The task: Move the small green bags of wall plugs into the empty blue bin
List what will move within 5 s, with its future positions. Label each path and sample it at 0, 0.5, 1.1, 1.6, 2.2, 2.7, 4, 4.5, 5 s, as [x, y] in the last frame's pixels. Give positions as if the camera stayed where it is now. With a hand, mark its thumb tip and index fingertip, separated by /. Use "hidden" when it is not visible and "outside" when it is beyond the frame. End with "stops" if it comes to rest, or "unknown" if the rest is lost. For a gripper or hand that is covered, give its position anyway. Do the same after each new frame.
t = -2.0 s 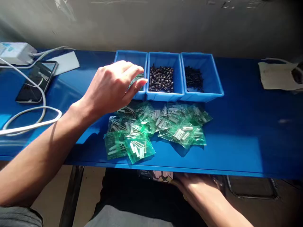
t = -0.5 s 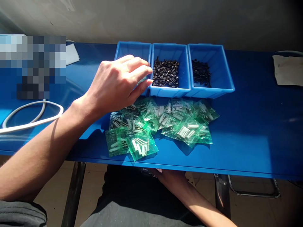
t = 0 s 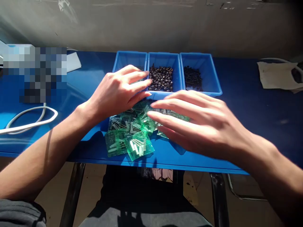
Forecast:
green bag of wall plugs: hidden hidden [158, 115] [164, 96] [168, 87] [166, 86] [135, 79] [135, 79] hidden
left hand: [149, 94]/[150, 83] [147, 95]/[152, 83] [146, 94]/[152, 83] [154, 97]/[171, 89] [156, 89]/[177, 75] [152, 89]/[157, 82] [138, 80]/[134, 73] [147, 93]/[152, 88] [145, 94]/[152, 89]
right hand: [161, 129]/[150, 121] [158, 113]/[155, 111] [157, 126]/[150, 124] [176, 93]/[172, 80] [176, 87]/[189, 73] [173, 93]/[171, 98] [181, 92]/[171, 89] [182, 94]/[173, 95] [146, 152]/[134, 136]

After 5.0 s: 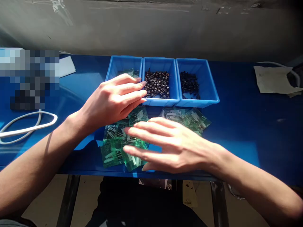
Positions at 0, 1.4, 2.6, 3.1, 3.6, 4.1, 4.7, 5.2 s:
green bag of wall plugs: [134, 156] [167, 97] [128, 77] [128, 77] [128, 77] hidden hidden hidden
green bag of wall plugs: [138, 117] [138, 117] [138, 117] [138, 117] [137, 117] [143, 119] [160, 91] [162, 101]
left hand: [141, 101]/[149, 96] [157, 110]/[166, 67] [126, 75]/[125, 59] [134, 97]/[133, 83] [133, 95]/[133, 82] [138, 94]/[143, 71] [149, 103]/[165, 90] [144, 97]/[156, 94]
right hand: [142, 164]/[130, 147] [173, 122]/[189, 75] [165, 116]/[159, 117] [148, 142]/[130, 143] [147, 137]/[134, 134] [156, 125]/[151, 127] [175, 109]/[168, 97] [177, 108]/[176, 91]

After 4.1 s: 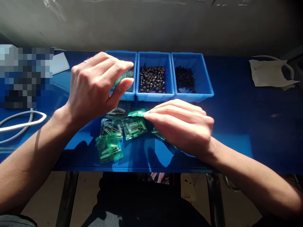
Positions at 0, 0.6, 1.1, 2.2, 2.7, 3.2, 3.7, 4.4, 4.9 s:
green bag of wall plugs: [138, 113] [154, 84] [155, 94] [123, 72] [123, 72] hidden hidden hidden hidden
green bag of wall plugs: [146, 117] [146, 117] [146, 117] [141, 112] [162, 96] [157, 93] [151, 78] [125, 72] [125, 72]
left hand: [132, 89]/[136, 65] [142, 96]/[155, 80] [136, 89]/[148, 85] [119, 85]/[134, 75] [115, 81]/[136, 62] [135, 94]/[161, 82] [130, 82]/[148, 74] [132, 82]/[133, 80] [133, 84]/[134, 57]
right hand: [150, 119]/[145, 120] [168, 101]/[159, 89] [169, 99]/[167, 82] [148, 126]/[132, 118] [174, 100]/[167, 77] [164, 102]/[161, 98] [169, 100]/[171, 77] [146, 135]/[139, 137] [147, 132]/[134, 129]

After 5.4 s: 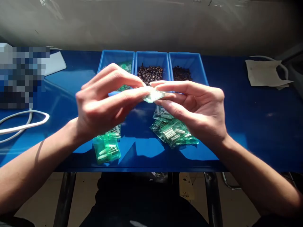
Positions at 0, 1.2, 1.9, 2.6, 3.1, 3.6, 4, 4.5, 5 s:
green bag of wall plugs: [153, 95] [156, 94] [121, 76] hidden hidden hidden hidden hidden hidden
green bag of wall plugs: [107, 148] [107, 148] [107, 148] [107, 148] [111, 151] [136, 122] [156, 98] [158, 101] [149, 94]
left hand: [141, 98]/[155, 92] [144, 101]/[164, 73] [121, 73]/[120, 63] [128, 80]/[126, 72] [124, 77]/[127, 66] [119, 80]/[134, 60] [143, 99]/[153, 97] [140, 86]/[150, 67] [130, 90]/[155, 68]
right hand: [159, 104]/[154, 93] [163, 103]/[162, 94] [160, 110]/[148, 109] [129, 160]/[118, 151] [122, 168]/[114, 168] unknown

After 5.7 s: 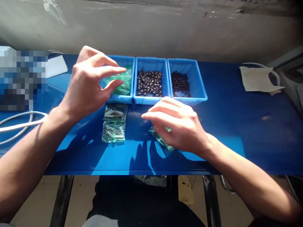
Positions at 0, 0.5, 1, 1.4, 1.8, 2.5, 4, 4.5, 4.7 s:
green bag of wall plugs: [114, 132] [118, 138] [151, 109] [155, 96] [153, 99] [115, 70] hidden hidden hidden
green bag of wall plugs: [116, 113] [116, 113] [116, 113] [116, 113] [116, 113] [116, 113] [149, 93] [157, 102] [154, 94]
left hand: [123, 78]/[125, 74] [130, 89]/[124, 89] [126, 98]/[150, 76] [133, 101]/[152, 98] [136, 100]/[162, 88] [113, 66]/[113, 69] [134, 93]/[146, 78] [146, 108]/[151, 108] [144, 100]/[148, 101]
right hand: [151, 119]/[142, 120] [128, 159]/[119, 154] [165, 104]/[156, 102] [169, 98]/[164, 93] [161, 103]/[161, 101] [153, 112]/[153, 116] [160, 108]/[152, 100] [163, 101]/[162, 104] [160, 100]/[164, 93]

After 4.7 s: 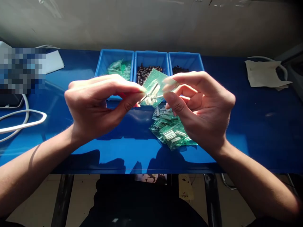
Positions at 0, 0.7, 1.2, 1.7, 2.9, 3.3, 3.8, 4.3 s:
green bag of wall plugs: [154, 89] [122, 52] [120, 72] [120, 72] hidden hidden hidden hidden
green bag of wall plugs: [171, 136] [171, 136] [166, 134] [164, 134] [157, 103] [108, 75] [121, 74] [121, 74]
left hand: [144, 96]/[148, 97] [108, 61]/[113, 55] [117, 80]/[120, 76] [127, 84]/[125, 79] [131, 97]/[168, 92] [96, 52]/[115, 61] [113, 73]/[122, 79] [114, 78]/[122, 79]
right hand: [161, 96]/[165, 88] [170, 92]/[167, 81] [153, 119]/[146, 121] [168, 139]/[152, 131] [166, 97]/[166, 111] [173, 94]/[167, 101] [151, 136]/[143, 124] [147, 133]/[142, 125]

